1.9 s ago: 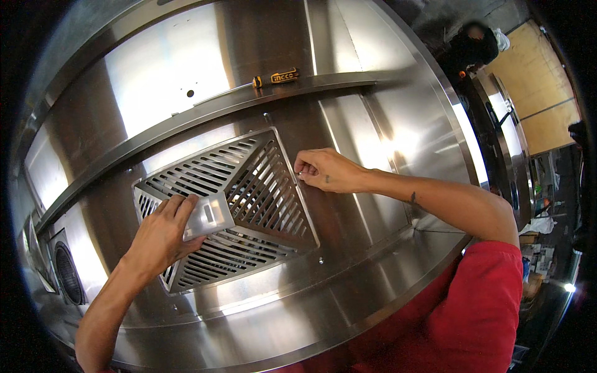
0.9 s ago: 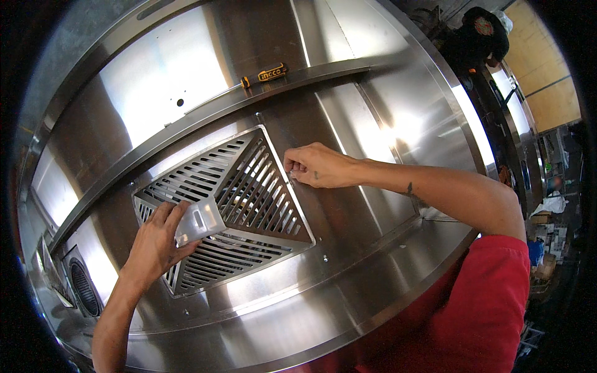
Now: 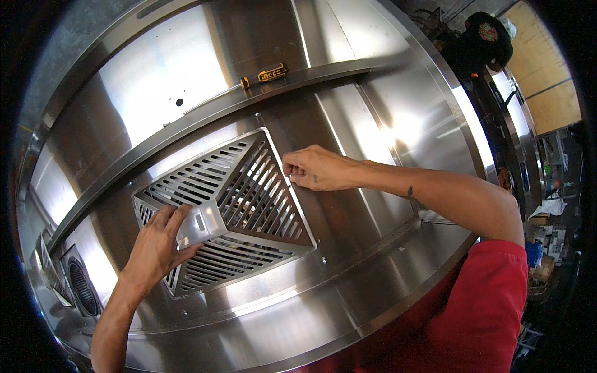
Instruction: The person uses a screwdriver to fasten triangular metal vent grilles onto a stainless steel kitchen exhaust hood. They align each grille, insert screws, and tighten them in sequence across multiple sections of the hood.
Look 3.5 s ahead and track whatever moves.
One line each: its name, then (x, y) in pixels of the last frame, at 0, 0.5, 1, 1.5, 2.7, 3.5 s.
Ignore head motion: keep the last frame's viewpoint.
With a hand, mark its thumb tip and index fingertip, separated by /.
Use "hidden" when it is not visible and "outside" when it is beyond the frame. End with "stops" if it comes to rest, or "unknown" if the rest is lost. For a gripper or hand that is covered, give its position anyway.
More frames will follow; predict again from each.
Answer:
right hand: (295, 178)/(293, 173) (293, 188)/(294, 183) (301, 187)/(295, 183) (300, 189)/(293, 185) (300, 191)/(298, 179) (278, 67)/(268, 55)

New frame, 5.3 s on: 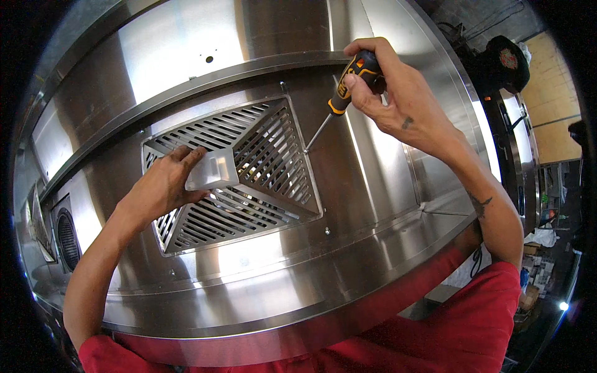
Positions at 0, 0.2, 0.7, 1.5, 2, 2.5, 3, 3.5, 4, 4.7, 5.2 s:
black and yellow screwdriver: (336, 108) (335, 106) (335, 110) (326, 123) (328, 133) (343, 127) stops
right hand: (346, 83)/(353, 54) (344, 84)/(351, 55) (345, 93)/(351, 57) (339, 114)/(323, 71) (331, 113)/(331, 79) (357, 129)/(349, 96) (351, 123)/(343, 90) (350, 126)/(341, 95) (354, 127)/(346, 96) (354, 127)/(343, 93) (355, 130)/(347, 99)

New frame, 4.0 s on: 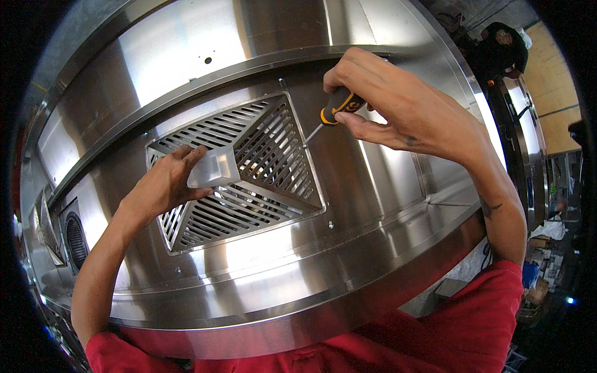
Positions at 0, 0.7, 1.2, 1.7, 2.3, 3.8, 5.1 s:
pyramid-shaped slotted steel vent grille: (224, 167) (224, 166) (225, 166) (224, 167) (224, 167) (227, 161) (250, 157)
black and yellow screwdriver: (329, 117) (328, 117) (331, 118) (329, 117) (327, 120) (364, 99) (369, 101)
left hand: (205, 193)/(201, 148) (206, 194)/(201, 149) (206, 193)/(201, 150) (204, 193)/(200, 149) (206, 194)/(201, 151) (287, 154)/(306, 136) (297, 146)/(295, 142)
right hand: (348, 121)/(337, 89) (348, 120)/(334, 87) (350, 124)/(339, 93) (347, 121)/(336, 89) (343, 123)/(335, 92) (373, 79)/(384, 65) (366, 83)/(372, 68)

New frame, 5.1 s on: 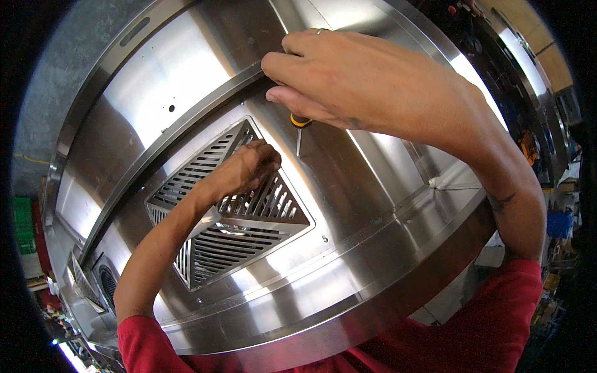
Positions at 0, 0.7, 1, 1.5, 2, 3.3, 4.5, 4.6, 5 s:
pyramid-shaped slotted steel vent grille: (213, 205) (214, 206) (213, 207) (208, 210) (209, 208) (204, 219) stops
black and yellow screwdriver: (300, 119) (300, 123) (298, 122) (277, 134) (270, 141) hidden (256, 160) stops
left hand: (275, 167)/(274, 163) (273, 173)/(279, 162) (271, 176)/(279, 165) (273, 169)/(275, 159) (276, 166)/(276, 161) (270, 169)/(273, 159) (274, 169)/(271, 129) (274, 170)/(268, 124) (267, 167)/(269, 118)
right hand: (287, 102)/(294, 78) (291, 103)/(291, 82) (282, 106)/(291, 80) (265, 119)/(280, 92) (263, 129)/(274, 103) (241, 182)/(230, 165) (231, 181)/(241, 131) (253, 181)/(241, 138) (252, 166)/(234, 124)

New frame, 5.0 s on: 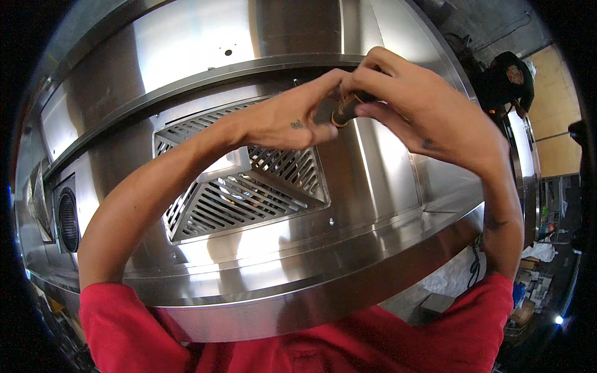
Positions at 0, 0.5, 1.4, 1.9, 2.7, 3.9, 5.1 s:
left hand: (339, 131)/(352, 97) (345, 138)/(350, 86) (346, 134)/(350, 95) (344, 130)/(349, 82) (342, 124)/(350, 85) (351, 141)/(348, 117) (344, 132)/(341, 119)
right hand: (355, 119)/(353, 84) (352, 112)/(353, 87) (355, 112)/(366, 90) (351, 119)/(347, 80) (352, 117)/(365, 89) (353, 131)/(359, 97) (345, 113)/(369, 91)

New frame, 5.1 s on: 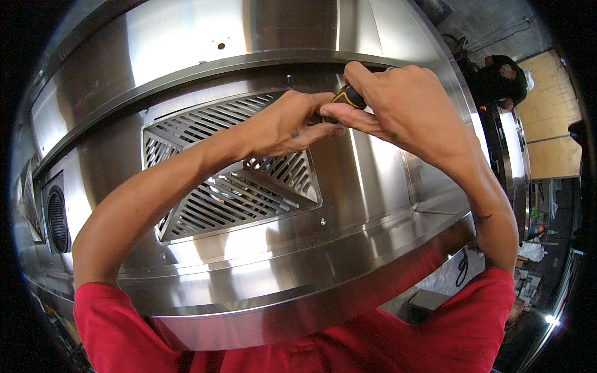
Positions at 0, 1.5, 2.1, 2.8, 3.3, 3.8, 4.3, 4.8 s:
pyramid-shaped slotted steel vent grille: (227, 160) (227, 160) (230, 162) (232, 161) (220, 160) (193, 163) stops
black and yellow screwdriver: (332, 110) (329, 121) (335, 115) (333, 116) (329, 113) (300, 86) (280, 80) (213, 43)
small silver screw: hidden hidden hidden (220, 60) (220, 60) (220, 60) (200, 54) (172, 49)
left hand: (341, 132)/(338, 118) (189, 115)/(199, 90) (136, 150)/(143, 135) (149, 135)/(153, 128) (151, 133)/(158, 125) (160, 97)/(163, 98) (208, 64)/(213, 62) (163, 50)/(178, 45)
right hand: (344, 113)/(369, 91) (351, 124)/(356, 93) (337, 87)/(373, 93) (347, 104)/(360, 92) (345, 95)/(363, 84) (319, 81)/(344, 75) (305, 75)/(330, 66) (248, 46)/(277, 21)

